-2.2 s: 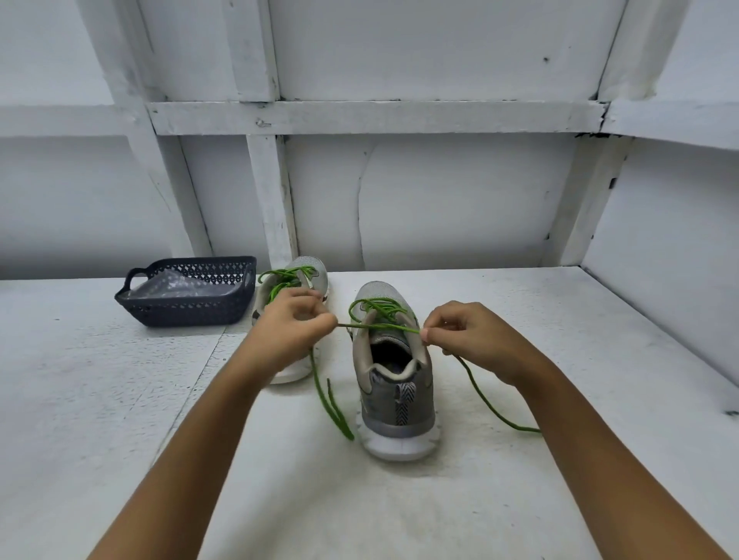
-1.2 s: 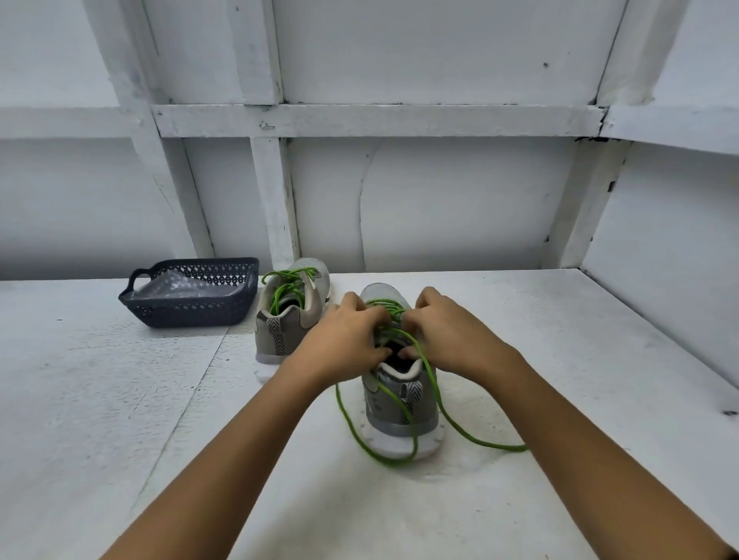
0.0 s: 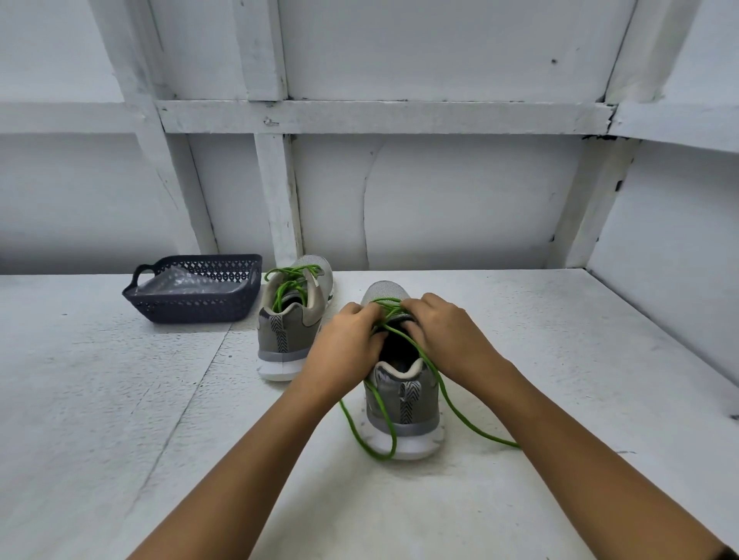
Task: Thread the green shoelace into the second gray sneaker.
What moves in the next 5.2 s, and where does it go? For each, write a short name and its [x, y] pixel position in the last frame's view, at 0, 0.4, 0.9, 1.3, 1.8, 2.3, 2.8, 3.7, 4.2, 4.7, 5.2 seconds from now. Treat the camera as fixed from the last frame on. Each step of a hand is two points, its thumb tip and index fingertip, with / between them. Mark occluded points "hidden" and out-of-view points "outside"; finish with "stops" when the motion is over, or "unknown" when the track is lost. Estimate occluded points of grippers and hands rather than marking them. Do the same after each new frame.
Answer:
green shoelace: [391, 320] [391, 317] [396, 316] [396, 304] [391, 307] [400, 301] [394, 306] [395, 310] [400, 296] [399, 297] [409, 309]
left hand: [385, 323]/[380, 311] [384, 320]/[381, 309] [385, 310]/[385, 303] [396, 302]/[396, 305] [386, 288]/[386, 290] [379, 287]/[380, 286] [389, 295]/[394, 294] [339, 256]/[354, 274] [388, 290]/[407, 270] [394, 287]/[399, 279] [401, 297]/[397, 304]
right hand: [403, 314]/[399, 301] [401, 308]/[408, 307] [402, 301]/[410, 310] [410, 280]/[404, 296] [396, 298]/[399, 302] [443, 276]/[431, 250] [397, 297]/[381, 289] [447, 265]/[441, 286] [417, 288]/[398, 273] [403, 295]/[391, 290] [408, 266]/[412, 279]

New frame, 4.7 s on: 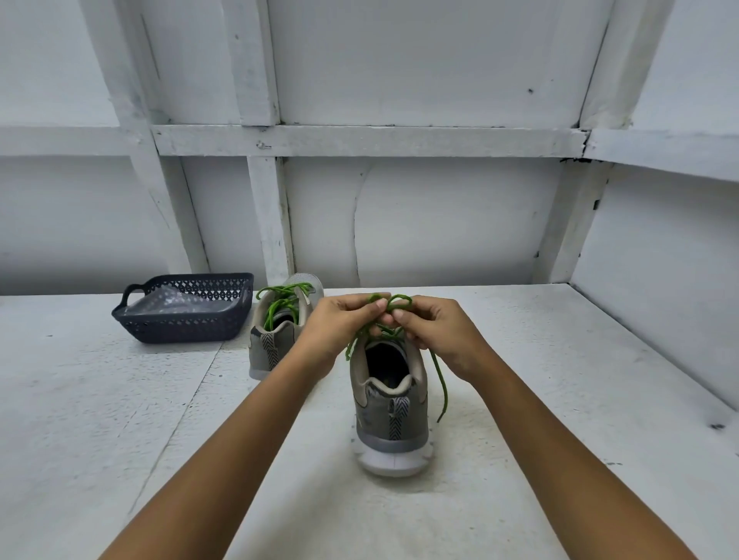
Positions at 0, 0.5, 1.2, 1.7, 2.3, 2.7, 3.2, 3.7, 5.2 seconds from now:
gray sneaker being laced: [390, 389] [390, 389] [390, 389] [390, 389] [390, 389] [390, 389] [390, 389] [390, 389] [362, 334]
green shoelace: [389, 314] [400, 326] [386, 321] [381, 330] [385, 328] [382, 328] [386, 335] [385, 341] [359, 299]
left hand: [384, 305]/[389, 297] [391, 314]/[387, 321] [332, 305]/[348, 309] [315, 328]/[317, 322] [361, 330]/[366, 316] [356, 335]/[360, 336] [372, 319]/[372, 318] [380, 360]/[381, 357] [342, 296]/[350, 303]
right hand: [393, 313]/[381, 307] [398, 284]/[402, 296] [435, 312]/[430, 327] [443, 333]/[436, 345] [410, 339]/[405, 324] [408, 332]/[413, 338] [399, 340]/[398, 340] [407, 360]/[400, 364] [377, 299]/[365, 305]

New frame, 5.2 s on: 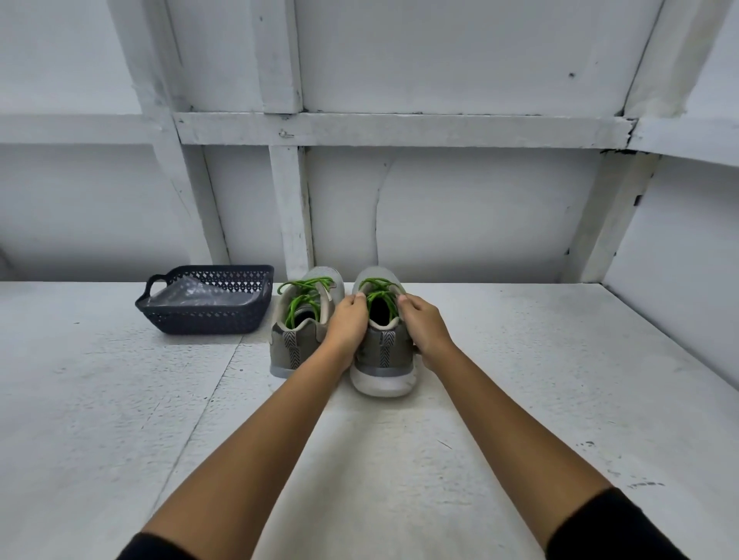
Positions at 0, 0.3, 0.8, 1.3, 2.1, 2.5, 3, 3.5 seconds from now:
gray sneaker being laced: [382, 331] [380, 330] [379, 324] [374, 323] outside hidden outside outside
gray sneaker with tied green laces: [304, 323] [304, 323] [298, 327] [290, 318] hidden hidden hidden outside
green shoelace: [379, 294] [378, 296] [378, 296] [375, 299] outside hidden outside outside
left hand: [361, 291]/[369, 299] [352, 273]/[353, 264] [334, 338]/[282, 302] [326, 346]/[280, 324] outside unknown
right hand: [398, 296]/[384, 301] [400, 297]/[388, 302] [347, 354]/[410, 307] [348, 353]/[405, 321] outside unknown

